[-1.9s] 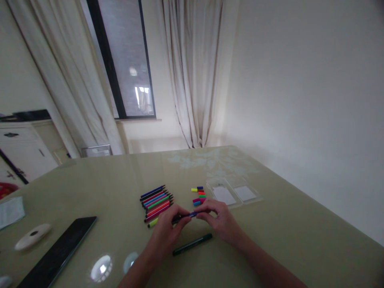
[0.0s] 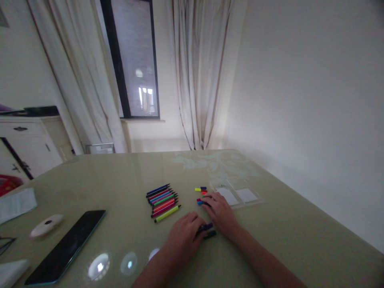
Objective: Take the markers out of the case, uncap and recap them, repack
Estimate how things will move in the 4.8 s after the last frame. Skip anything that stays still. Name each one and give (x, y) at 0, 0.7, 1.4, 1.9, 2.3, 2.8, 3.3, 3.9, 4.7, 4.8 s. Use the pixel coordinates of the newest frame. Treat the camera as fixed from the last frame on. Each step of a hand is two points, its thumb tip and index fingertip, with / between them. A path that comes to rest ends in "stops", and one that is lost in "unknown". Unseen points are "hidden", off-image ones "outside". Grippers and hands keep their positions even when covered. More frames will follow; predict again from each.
light blue marker: (161, 196) (161, 196) (172, 194) (187, 202) (190, 205) (194, 209) (195, 213) (199, 214) (197, 221) (202, 225)
left hand: (202, 230)/(205, 229) (154, 195)/(157, 197) (167, 196)/(170, 195) (181, 203)/(184, 203) (185, 204)/(187, 203) (191, 209)/(192, 208) (196, 214)/(197, 214) (197, 217)/(196, 220) (198, 223)/(196, 226) (200, 225)/(199, 227)
right hand: (203, 203)/(199, 200) (202, 203)/(199, 202) (203, 201)/(201, 200) (205, 199)/(203, 197) (203, 203)/(201, 200) (203, 209)/(202, 205) (200, 214)/(198, 209) (201, 216)/(196, 212) (209, 194)/(205, 194) (210, 195)/(205, 195)

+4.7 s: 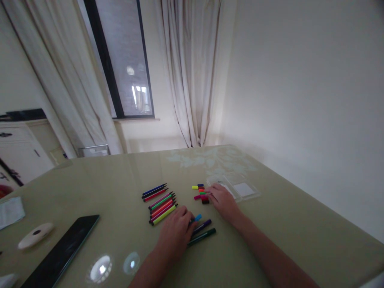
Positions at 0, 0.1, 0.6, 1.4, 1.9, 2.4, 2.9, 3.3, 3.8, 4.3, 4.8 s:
light blue marker: (194, 220) (200, 223) (189, 232) stops
bright green marker: (161, 201) (161, 201) (166, 199) (184, 200) (190, 205) (191, 221) (189, 225) stops
yellow marker: (164, 215) (164, 215) (164, 215) (164, 215) (164, 215) (164, 215) (164, 215) (164, 215) (164, 215) (161, 210) (176, 202)
green cap: (203, 194) (203, 193) (208, 193) (203, 195) (201, 201) hidden hidden hidden hidden hidden hidden
yellow cap: (195, 187) (195, 187) (195, 187) (195, 187) (195, 187) (195, 187) (195, 187) (195, 187) (194, 187) (193, 192) (204, 192)
left hand: (196, 221)/(195, 224) (198, 223)/(197, 225) (156, 201)/(159, 205) (177, 203)/(179, 203) (183, 207)/(188, 208) (188, 220)/(188, 221) (166, 208)/(164, 207) (159, 201)/(160, 202) (159, 198)/(160, 200) (166, 202)/(165, 205) (180, 203)/(179, 204)
right hand: (206, 192)/(202, 192) (207, 193)/(202, 192) (210, 193)/(208, 195) (204, 194)/(201, 193) (201, 202)/(200, 199) (203, 197)/(197, 195) (208, 195)/(204, 195) (205, 191)/(201, 192) (197, 185)/(195, 186) (195, 191)/(193, 193) (205, 193)/(204, 192)

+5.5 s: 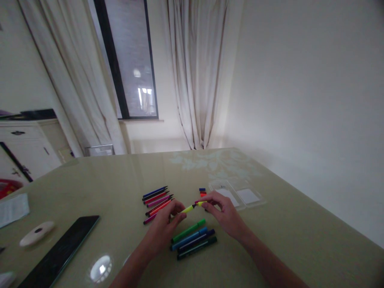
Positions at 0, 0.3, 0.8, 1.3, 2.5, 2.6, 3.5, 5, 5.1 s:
yellow marker: (187, 210) (187, 211) (187, 215) (186, 229) stops
black marker: (155, 195) (155, 195) (155, 195) (160, 192) (184, 200) (186, 203) (189, 208) (185, 225) (185, 225)
black cap: (208, 209) (208, 209) (208, 209) (208, 209) (203, 198) (204, 199) (199, 206) hidden hidden
left hand: (186, 213)/(185, 214) (187, 212)/(190, 212) (187, 214)/(188, 216) (153, 198)/(158, 197) (174, 203)/(175, 201) (176, 205)/(177, 203) (182, 210)/(183, 208) (150, 201)/(152, 203) (151, 201)/(153, 203)
right hand: (202, 202)/(198, 202) (199, 208)/(196, 206) (206, 197)/(202, 197) (208, 210)/(206, 209) (205, 199)/(201, 198) (206, 198)/(201, 197) (201, 204)/(197, 203) stops

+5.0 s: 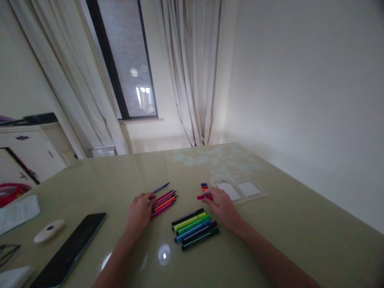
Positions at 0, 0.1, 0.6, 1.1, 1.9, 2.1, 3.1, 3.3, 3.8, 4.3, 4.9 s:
magenta marker: (163, 210) (163, 210) (163, 210) (172, 209) (184, 207) (184, 206) (191, 211) (186, 215) stops
red marker: (163, 197) (163, 197) (163, 197) (163, 197) (163, 197) (163, 197) (163, 197) (163, 197) (166, 189) (184, 195) (187, 198)
left hand: (154, 198)/(156, 199) (155, 198)/(156, 199) (159, 200)/(160, 201) (170, 209)/(168, 211) (182, 207)/(181, 210) (184, 207)/(182, 210) (189, 211)/(191, 214) (178, 202)/(180, 204) (159, 194)/(160, 195) (177, 198)/(175, 196) (179, 201)/(178, 198)
right hand: (202, 199)/(201, 198) (202, 200)/(201, 198) (202, 200)/(201, 199) (201, 200)/(200, 199) (200, 201)/(198, 200) (200, 202)/(197, 201) (211, 194)/(210, 195) (210, 199)/(208, 198) (211, 199)/(209, 197) (209, 199)/(208, 198) (203, 198)/(201, 197)

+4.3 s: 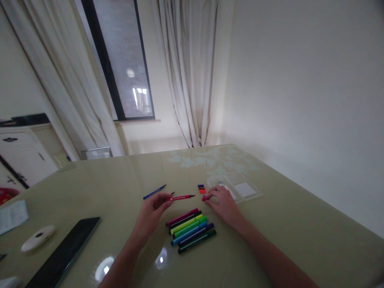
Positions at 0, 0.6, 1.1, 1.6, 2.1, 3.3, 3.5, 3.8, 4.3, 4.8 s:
red marker: (180, 198) (183, 200) (188, 202) (184, 209) (183, 212) stops
pink marker: (163, 199) (163, 199) (163, 199) (163, 199) (163, 200) (182, 201) (186, 203) (188, 206) (183, 207) (183, 207)
orange marker: (162, 207) (162, 207) (162, 207) (162, 207) (162, 207) hidden hidden hidden (167, 210) (173, 201)
pink cap: hidden hidden hidden (206, 197) (206, 198) (200, 197) (199, 200) (198, 204) hidden hidden
left hand: (174, 201)/(172, 198) (176, 203)/(175, 200) (178, 206)/(179, 202) (180, 212)/(180, 213) (156, 201)/(158, 203) (175, 202)/(178, 204) (179, 204)/(181, 206) (180, 206)/(183, 207) (165, 205)/(165, 209) (168, 204)/(169, 205)
right hand: (205, 200)/(205, 199) (200, 199)/(198, 199) (200, 199)/(198, 200) (210, 188)/(207, 189) (205, 198)/(205, 199) (201, 198)/(198, 196) (200, 200)/(198, 198) (199, 205)/(199, 206) (205, 198)/(201, 196) (202, 197)/(200, 195)

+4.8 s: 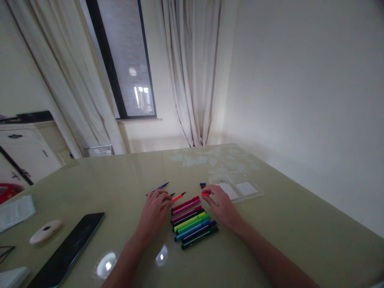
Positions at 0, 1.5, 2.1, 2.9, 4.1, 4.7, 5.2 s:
orange marker: (176, 198) (180, 233) stops
brown marker: (170, 196) (166, 198) (188, 200) (187, 213) stops
dark blue marker: (159, 188) (159, 188) (159, 188) (161, 188) (181, 195) (183, 196) (184, 198)
brown cap: (203, 186) (205, 196) (200, 196) hidden hidden hidden hidden
dark blue cap: (203, 184) (203, 184) (203, 184) (203, 184) (193, 190) (193, 193) hidden
left hand: (171, 201)/(172, 203) (161, 200)/(160, 200) (181, 203)/(184, 203) (157, 195)/(159, 188) (173, 197)/(175, 197) (174, 197)/(176, 196) (169, 194)/(170, 195)
right hand: (204, 195)/(202, 193) (205, 196)/(204, 198) (199, 198)/(196, 197) (202, 193)/(197, 192) (193, 189)/(190, 191) (193, 192)/(189, 193) (197, 193)/(192, 193)

